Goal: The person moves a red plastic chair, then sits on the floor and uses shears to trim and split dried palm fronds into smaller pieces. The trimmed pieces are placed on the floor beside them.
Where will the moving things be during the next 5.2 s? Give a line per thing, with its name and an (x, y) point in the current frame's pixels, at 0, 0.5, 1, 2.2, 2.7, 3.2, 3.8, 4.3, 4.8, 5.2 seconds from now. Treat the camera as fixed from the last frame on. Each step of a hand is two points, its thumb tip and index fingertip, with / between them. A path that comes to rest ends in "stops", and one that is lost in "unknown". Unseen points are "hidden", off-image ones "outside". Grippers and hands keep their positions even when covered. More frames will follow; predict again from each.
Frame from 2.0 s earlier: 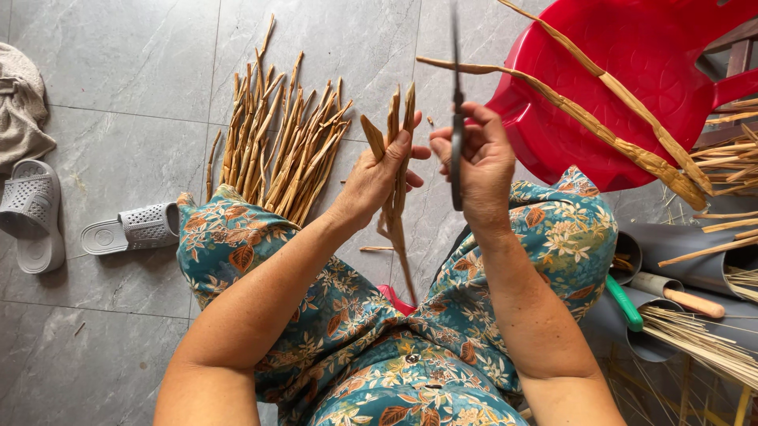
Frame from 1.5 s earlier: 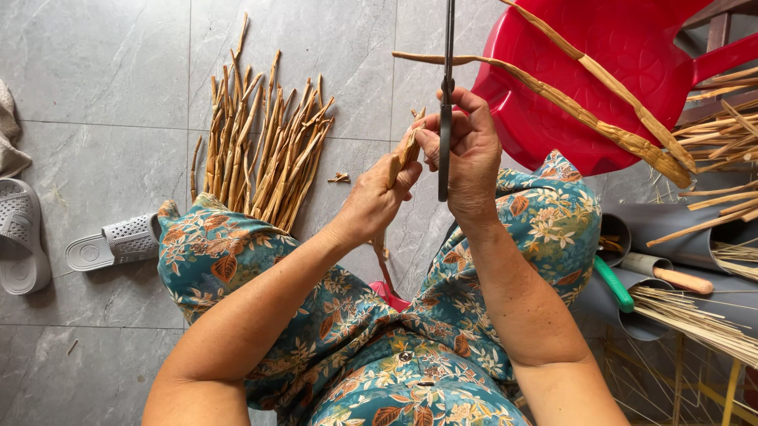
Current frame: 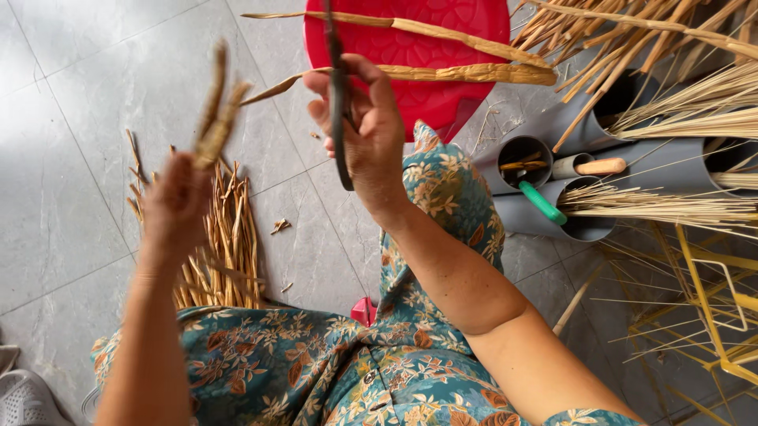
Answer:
large metal shears: (338, 77) (408, 71) (444, 49) (478, 33) (286, 112) (243, 130) (246, 149) (230, 157) (245, 148) (235, 161)
small bunch of dried stalks: (204, 160) outside (424, 37) (403, 32) stops
wide flat dried stalk: (409, 73) (409, 73) (409, 73) (360, 144) (306, 181) (294, 190) (289, 189) (297, 201) (299, 194) (279, 199)
left hand: (211, 166)/(209, 171) outside (468, 74)/(475, 22) (330, 161)/(348, 167) (267, 186)/(241, 167) (213, 192)/(223, 182) (208, 197)/(218, 182) (220, 205)/(233, 196) (228, 200)/(233, 190) (196, 198)/(203, 187)
right hand: (316, 108)/(335, 63) (381, 123)/(407, 66) (427, 92)/(433, 53) (416, 79)/(454, 32) (270, 162)/(278, 110) (239, 178)/(243, 127) (241, 193)/(239, 141) (234, 198)/(232, 149) (245, 188)/(242, 143) (236, 215)/(233, 153)

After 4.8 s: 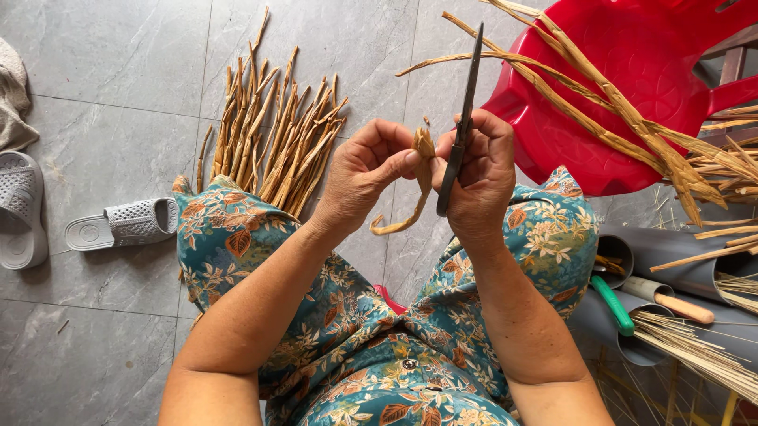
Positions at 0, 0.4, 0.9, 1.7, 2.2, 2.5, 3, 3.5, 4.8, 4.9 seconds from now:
large metal shears: (463, 124) (448, 130) (402, 150) (398, 149) (397, 151) (404, 147) (444, 121) (476, 102) outside outside
wide flat dried stalk: (424, 178) (403, 171) (379, 160) (375, 162) (373, 163) (385, 171) (400, 177) (425, 148) outside (589, 5)
left hand: (410, 157)/(412, 150) (388, 139)/(393, 131) (360, 122)/(364, 115) (361, 119)/(364, 114) (357, 118)/(362, 114) (374, 128)/(379, 125) (393, 141)/(399, 138) (430, 163)/(437, 174) (695, 55)/(742, 50) (701, 77)/(739, 72)
right hand: (431, 157)/(465, 119) (411, 175)/(450, 122) (383, 207)/(411, 144) (380, 199)/(404, 149) (381, 195)/(405, 150) (380, 197)/(410, 147) (408, 164)/(439, 120) (441, 141)/(471, 106) (702, 183)/(749, 168) (717, 189)/outside

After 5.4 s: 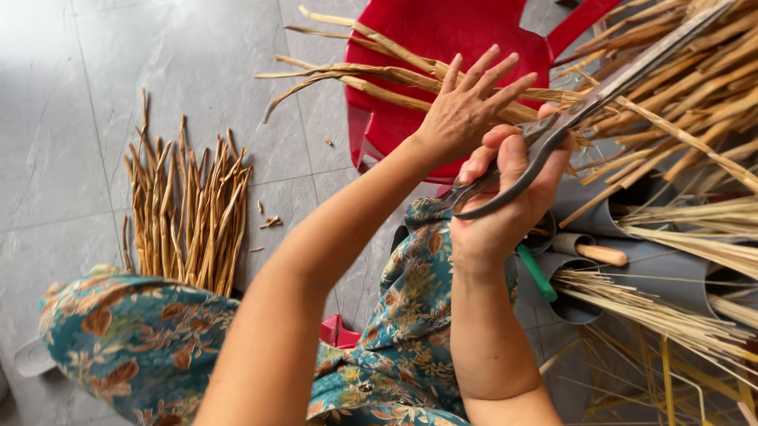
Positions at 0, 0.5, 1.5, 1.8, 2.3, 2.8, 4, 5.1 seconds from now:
large metal shears: (574, 115) (488, 113) (299, 86) (291, 103) (238, 151) (212, 185) (215, 193) (258, 161)
bunch of long dried stalks: hidden hidden hidden (186, 190) (218, 207) (196, 204) (120, 231) (111, 222)
long thin curved dried stalk: hidden hidden hidden hidden (39, 364) outside stops
right hand: (517, 141)/(545, 110) (465, 136)/(474, 114) (295, 120)/(299, 102) (281, 127)/(288, 106) (221, 183)/(241, 144) (201, 222)/(211, 187) (217, 238)/(225, 199) (243, 195)/(257, 160)

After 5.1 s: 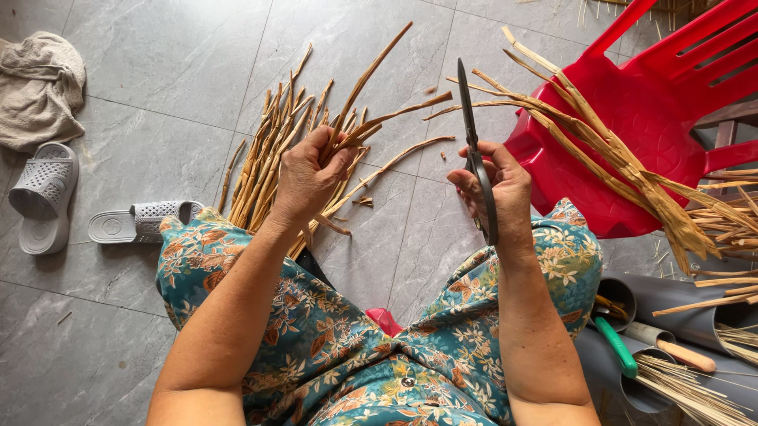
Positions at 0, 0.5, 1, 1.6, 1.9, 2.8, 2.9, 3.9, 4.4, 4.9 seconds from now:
large metal shears: (474, 154) (465, 153) (466, 146) (409, 161) (398, 160) (443, 156) (435, 159) (517, 132) (481, 144) (426, 163)
bunch of long dried stalks: (329, 148) (351, 173) (358, 164) (363, 142) (383, 141) (348, 165) (342, 166) (407, 215) (392, 198) (380, 200)
left hand: (353, 148)/(351, 148) (374, 183)/(373, 179) (379, 177)/(379, 176) (373, 125)/(386, 127) (366, 110)/(364, 91) (223, 50)/(255, 39) (208, 47)/(244, 34) (428, 200)/(439, 191) (416, 173)/(422, 172) (399, 159)/(407, 152)
right hand: (452, 176)/(463, 152) (447, 171)/(456, 147) (445, 164)/(456, 144) (380, 196)/(402, 155) (378, 176)/(395, 150) (410, 189)/(420, 160) (410, 192)/(419, 163) (469, 156)/(501, 130) (441, 174)/(473, 139) (397, 204)/(433, 161)

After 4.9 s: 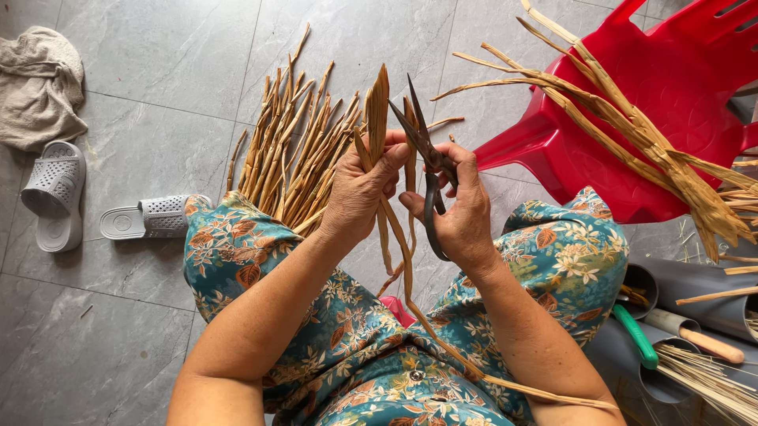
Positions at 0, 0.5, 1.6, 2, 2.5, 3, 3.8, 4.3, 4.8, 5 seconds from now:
large metal shears: (429, 154) (423, 155) (443, 160) (514, 130) (529, 131) (537, 131) (504, 130) (424, 167) stops
bunch of long dried stalks: (381, 195) (379, 195) (389, 201) (405, 219) (415, 219) (399, 223) (399, 226) (383, 211) stops
left hand: (399, 151)/(408, 142) (395, 151)/(403, 142) (408, 162)/(417, 160) (435, 194)/(445, 192) (428, 189)/(453, 197) (410, 170)/(422, 177) (424, 185)/(432, 178) (395, 155)/(393, 145) stops
right hand: (400, 198)/(436, 151) (394, 195)/(430, 154) (416, 186)/(436, 157) (464, 161)/(494, 132) (477, 168)/(500, 128) (484, 169)/(505, 127) (459, 168)/(478, 132) (399, 207)/(422, 160) (392, 206)/(419, 160) (388, 205)/(415, 161)

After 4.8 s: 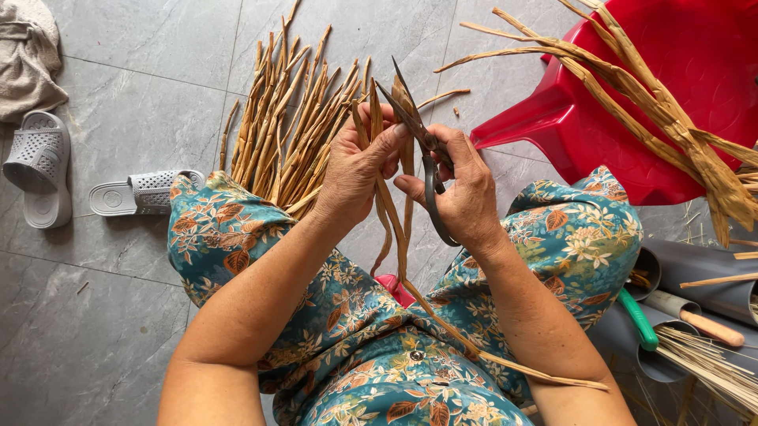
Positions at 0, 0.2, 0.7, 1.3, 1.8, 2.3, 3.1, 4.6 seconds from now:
large metal shears: (425, 140) (425, 141) (434, 144) (410, 143) (449, 127) (440, 130) (421, 138) (448, 120)
bunch of long dried stalks: (386, 189) (387, 189) (390, 191) (389, 188) (392, 177) (387, 171) (379, 178) (385, 173)
left hand: (399, 129)/(396, 121) (399, 128)/(398, 121) (406, 134)/(411, 124) (398, 117)/(410, 116) (403, 134)/(401, 104) (396, 121)/(401, 112) (391, 128)/(397, 119) (401, 135)/(407, 131)
right hand: (395, 184)/(425, 134) (391, 183)/(421, 135) (406, 168)/(425, 133) (389, 178)/(405, 141) (415, 157)/(428, 129) (411, 156)/(422, 129) (395, 172)/(417, 134) (414, 150)/(435, 117)

